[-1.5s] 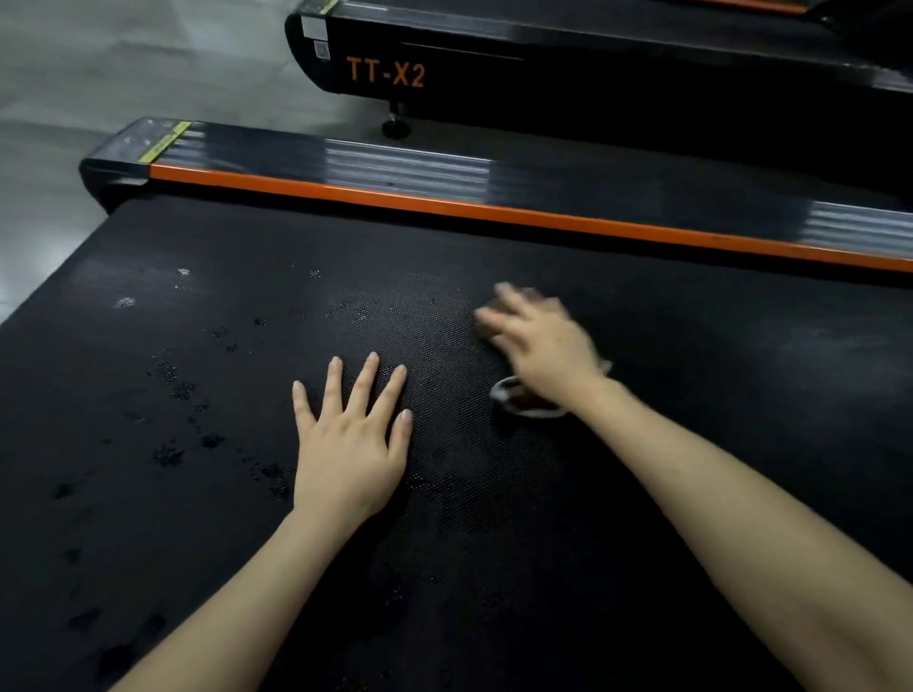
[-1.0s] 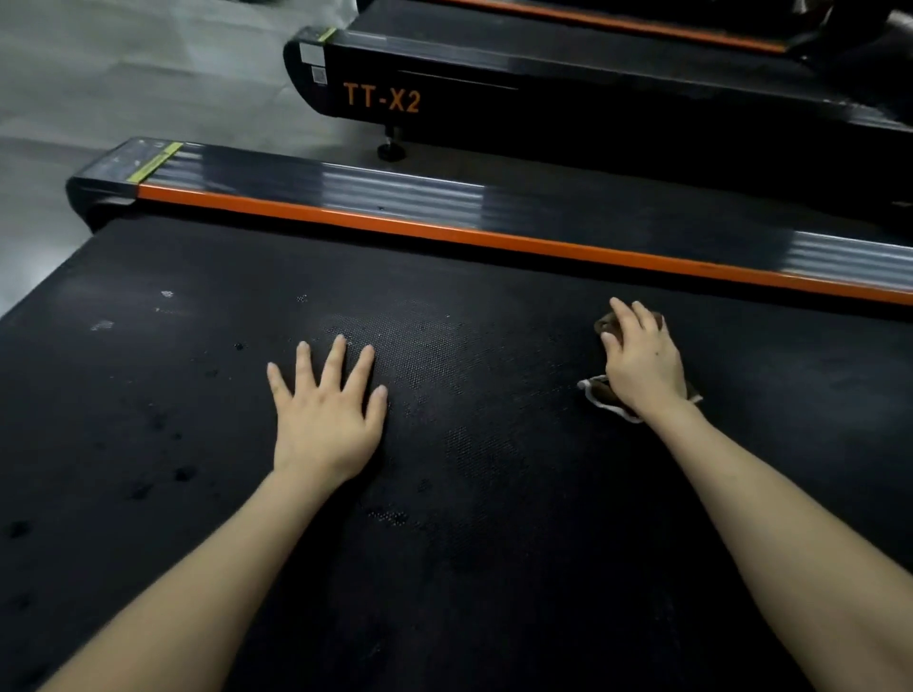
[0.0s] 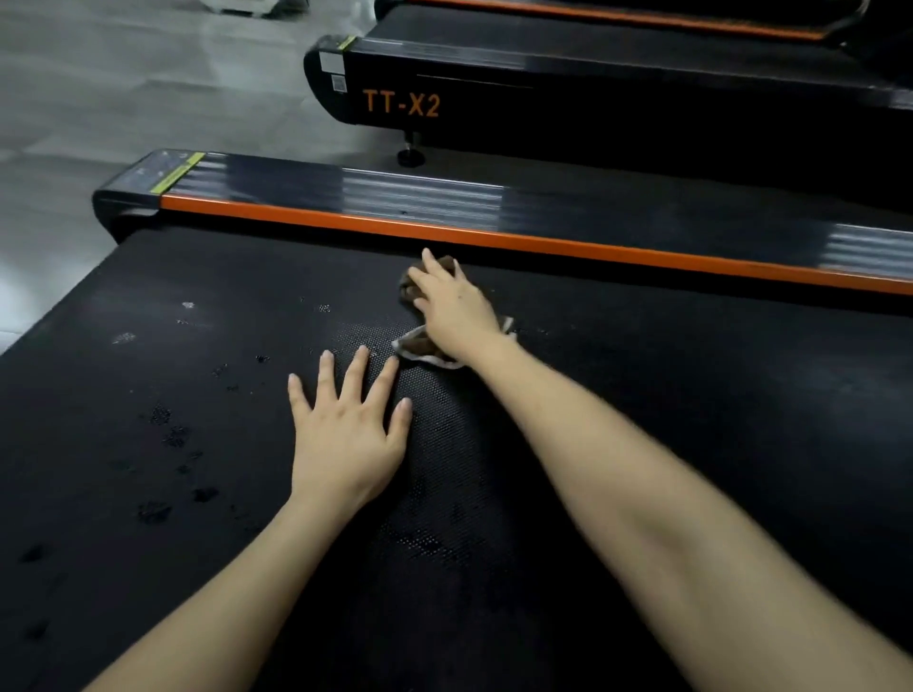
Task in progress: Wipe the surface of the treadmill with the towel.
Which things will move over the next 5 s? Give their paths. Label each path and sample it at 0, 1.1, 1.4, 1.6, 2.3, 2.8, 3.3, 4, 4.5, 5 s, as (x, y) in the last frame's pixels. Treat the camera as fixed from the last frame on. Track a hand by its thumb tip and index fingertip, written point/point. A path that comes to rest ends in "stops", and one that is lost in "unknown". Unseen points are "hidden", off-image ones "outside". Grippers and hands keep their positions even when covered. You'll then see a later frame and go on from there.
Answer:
brown towel with white trim: (439, 317) (435, 661) (580, 572) outside (502, 647) (513, 496) (412, 527) (432, 377) (371, 429) (367, 324)
left hand: (409, 398)/(392, 349) (332, 589)/(334, 501) (334, 573)/(335, 500) (331, 568)/(334, 497) (289, 584)/(295, 522) (227, 511)/(240, 442) (211, 482)/(227, 418) (265, 383)/(276, 342) (265, 386)/(282, 343) (272, 390)/(284, 355)
right hand: (418, 297)/(407, 267) outside/(378, 644) (553, 576)/(529, 518) outside/(384, 652) (452, 645)/(435, 570) (490, 488)/(487, 437) (401, 555)/(388, 495) (412, 380)/(417, 340) (352, 456)/(335, 415) (341, 329)/(336, 297)

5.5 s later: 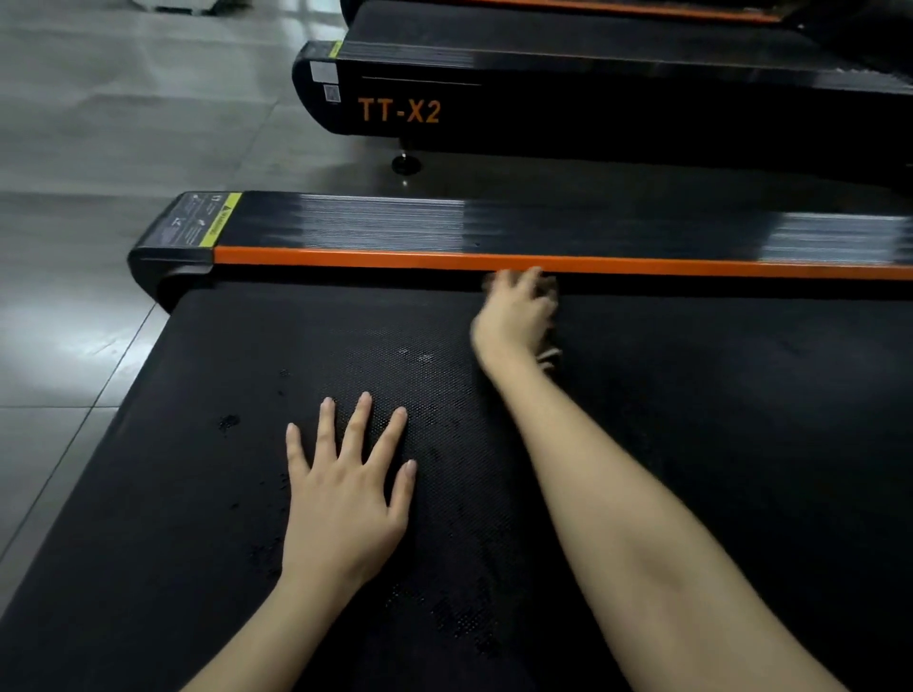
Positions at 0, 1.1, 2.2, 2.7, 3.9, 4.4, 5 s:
brown towel with white trim: (534, 311) (501, 567) outside outside (503, 423) (460, 416) (468, 313)
left hand: (409, 461)/(397, 415) (408, 457)/(399, 405) (351, 665)/(357, 578) (344, 674)/(350, 581) (300, 525)/(295, 457) (303, 524)/(299, 462) (307, 523)/(301, 468)
right hand: (509, 297)/(514, 270) (491, 599)/(458, 533) outside outside (485, 423)/(483, 386) (448, 427)/(430, 400) (454, 315)/(449, 285)

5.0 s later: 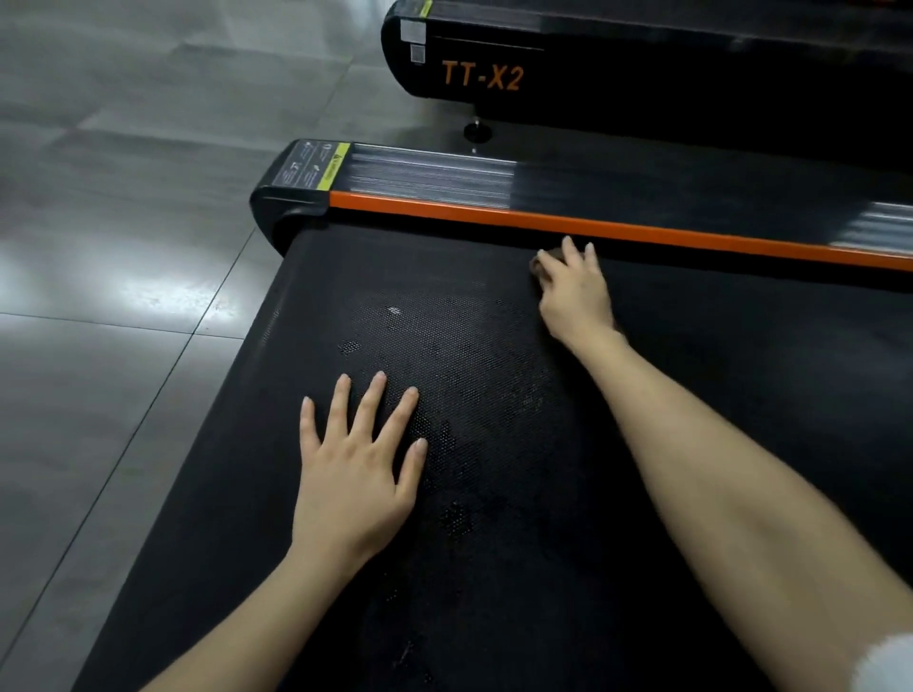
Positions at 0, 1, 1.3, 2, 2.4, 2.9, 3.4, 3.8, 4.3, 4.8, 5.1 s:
brown towel with white trim: (559, 274) (532, 267) (476, 353) (650, 433) (584, 606) outside (467, 524) (492, 423) (531, 397) (474, 382) (371, 415)
left hand: (420, 439)/(408, 395) (421, 436)/(409, 387) (420, 439)/(411, 387) (419, 439)/(408, 385) (399, 436)/(391, 383) (323, 540)/(330, 476) (321, 558)/(329, 472) (314, 565)/(308, 464) (270, 436)/(279, 396) (303, 393)/(306, 349) (294, 397)/(305, 349)
right hand: (547, 274)/(542, 246) (524, 265)/(516, 241) (464, 368)/(439, 342) (633, 443)/(612, 404) (602, 653)/(538, 598) outside (435, 552)/(416, 507) (468, 419)/(454, 382) (507, 396)/(497, 362) (458, 387)/(442, 353) (355, 450)/(330, 420)

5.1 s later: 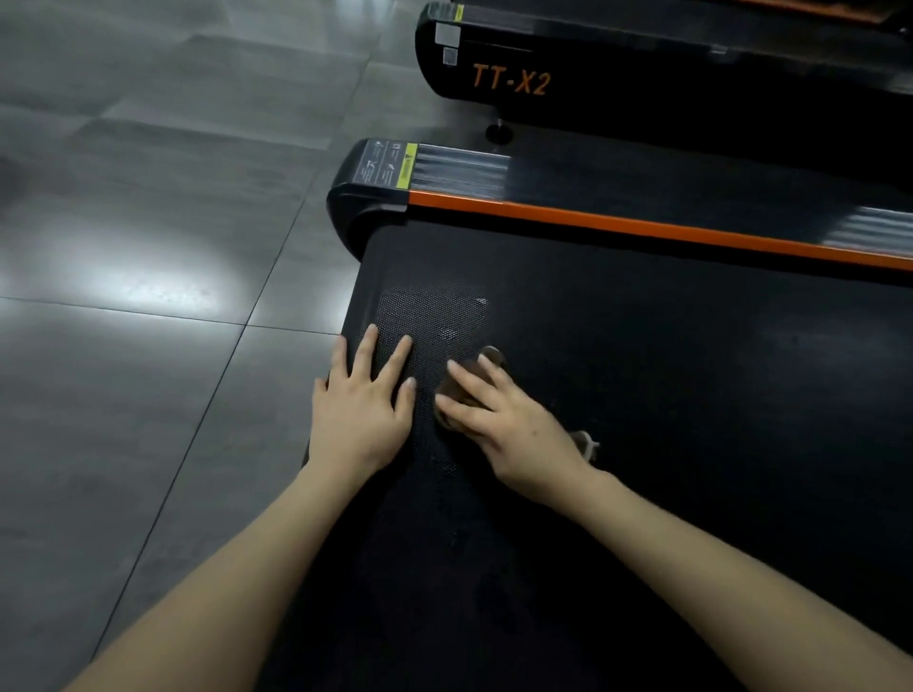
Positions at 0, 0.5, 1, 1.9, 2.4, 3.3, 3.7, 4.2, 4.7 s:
brown towel with white trim: (478, 397) (452, 313) (413, 275) (420, 261) (529, 255) (475, 541) (445, 541) (455, 476) (443, 339)
left hand: (415, 379)/(406, 337) (415, 378)/(394, 332) (415, 378)/(394, 334) (410, 378)/(394, 329) (391, 369)/(357, 328) (378, 390)/(346, 351) (313, 556)/(291, 511) (305, 561)/(297, 514) (231, 521)/(294, 510)
right hand: (466, 428)/(438, 401) (436, 326)/(414, 301) (404, 283)/(381, 260) (401, 264)/(381, 233) (503, 254)/(495, 226) (476, 593)/(424, 558) (443, 589)/(392, 547) (443, 509)/(410, 468) (422, 348)/(407, 321)

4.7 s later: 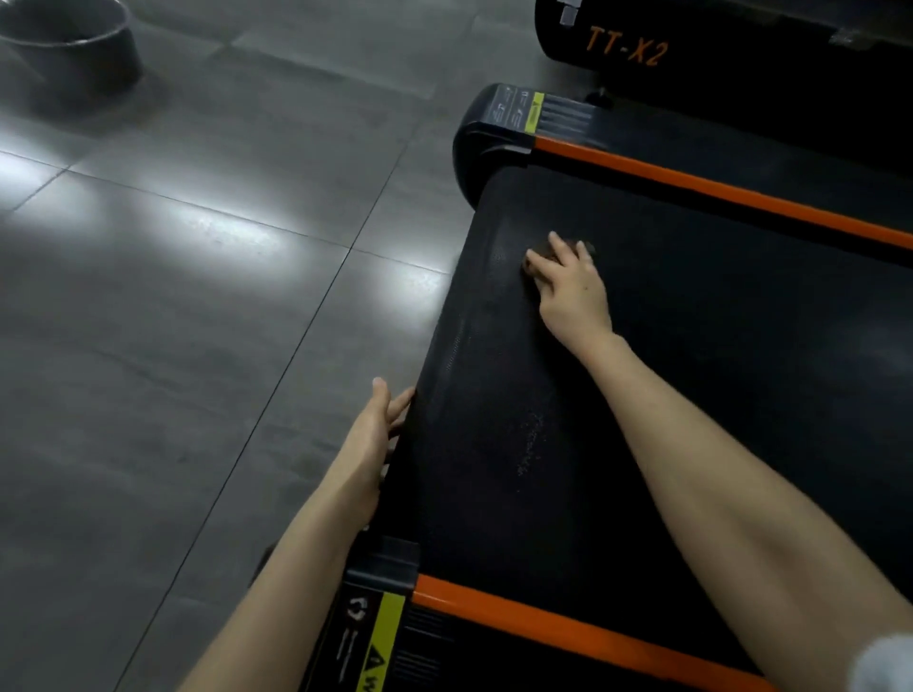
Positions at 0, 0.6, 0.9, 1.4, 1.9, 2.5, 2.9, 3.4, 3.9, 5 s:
brown towel with white trim: (559, 268) (513, 231) (511, 195) (431, 439) (529, 525) (556, 503) (509, 329) (565, 229) (585, 395) hidden
left hand: (381, 378)/(418, 388) (355, 341)/(429, 382) (360, 339)/(429, 389) (303, 352)/(379, 375) (372, 350)/(416, 375) (373, 352)/(402, 375) (431, 329)/(440, 348) (480, 360)/(436, 333) (464, 361)/(425, 340) unknown
right hand: (540, 273)/(528, 249) (503, 233)/(485, 218) (499, 202)/(488, 194) (419, 481)/(389, 466) (517, 570)/(482, 541) (544, 547)/(510, 513) (477, 324)/(463, 304) (548, 208)/(543, 194) (545, 418)/(527, 388) unknown

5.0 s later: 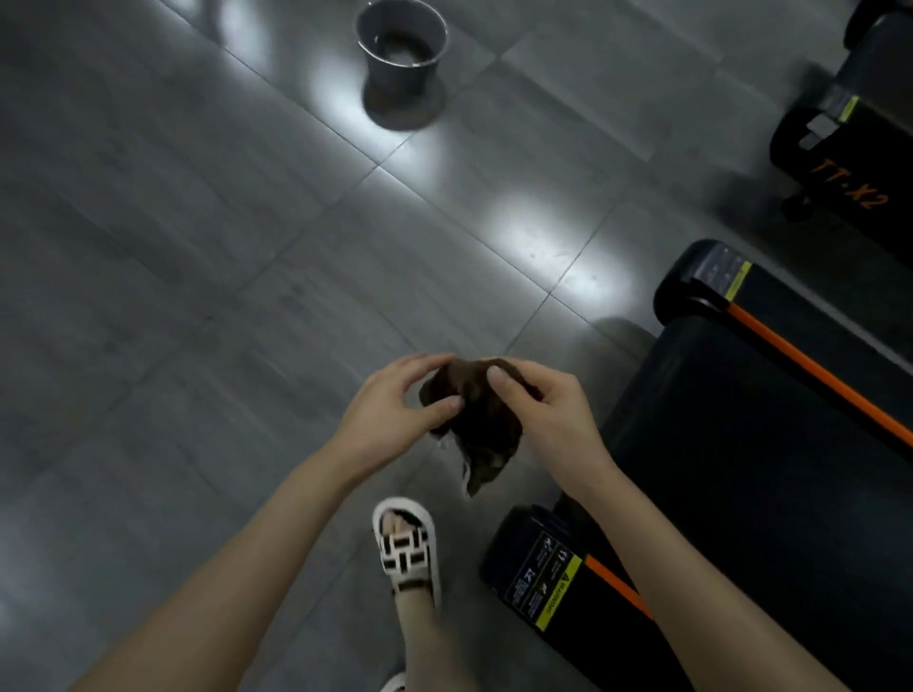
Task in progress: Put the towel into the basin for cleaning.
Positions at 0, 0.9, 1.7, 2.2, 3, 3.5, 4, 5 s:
brown towel with white trim: (481, 414) outside (406, 17) (404, 56) (400, 43) (391, 62) (403, 30) (401, 19)
left hand: (462, 397)/(458, 353) outside outside (385, 27)/(386, 30) (392, 35)/(402, 43) (383, 38)/(382, 42) (395, 36)/(393, 26) (393, 15)/(404, 21)
right hand: (492, 373)/(476, 366) outside (415, 6)/(415, 8) (408, 70)/(394, 46) (395, 17)/(399, 40) (406, 71)/(399, 59) (413, 34)/(407, 15) (403, 10)/(403, 20)

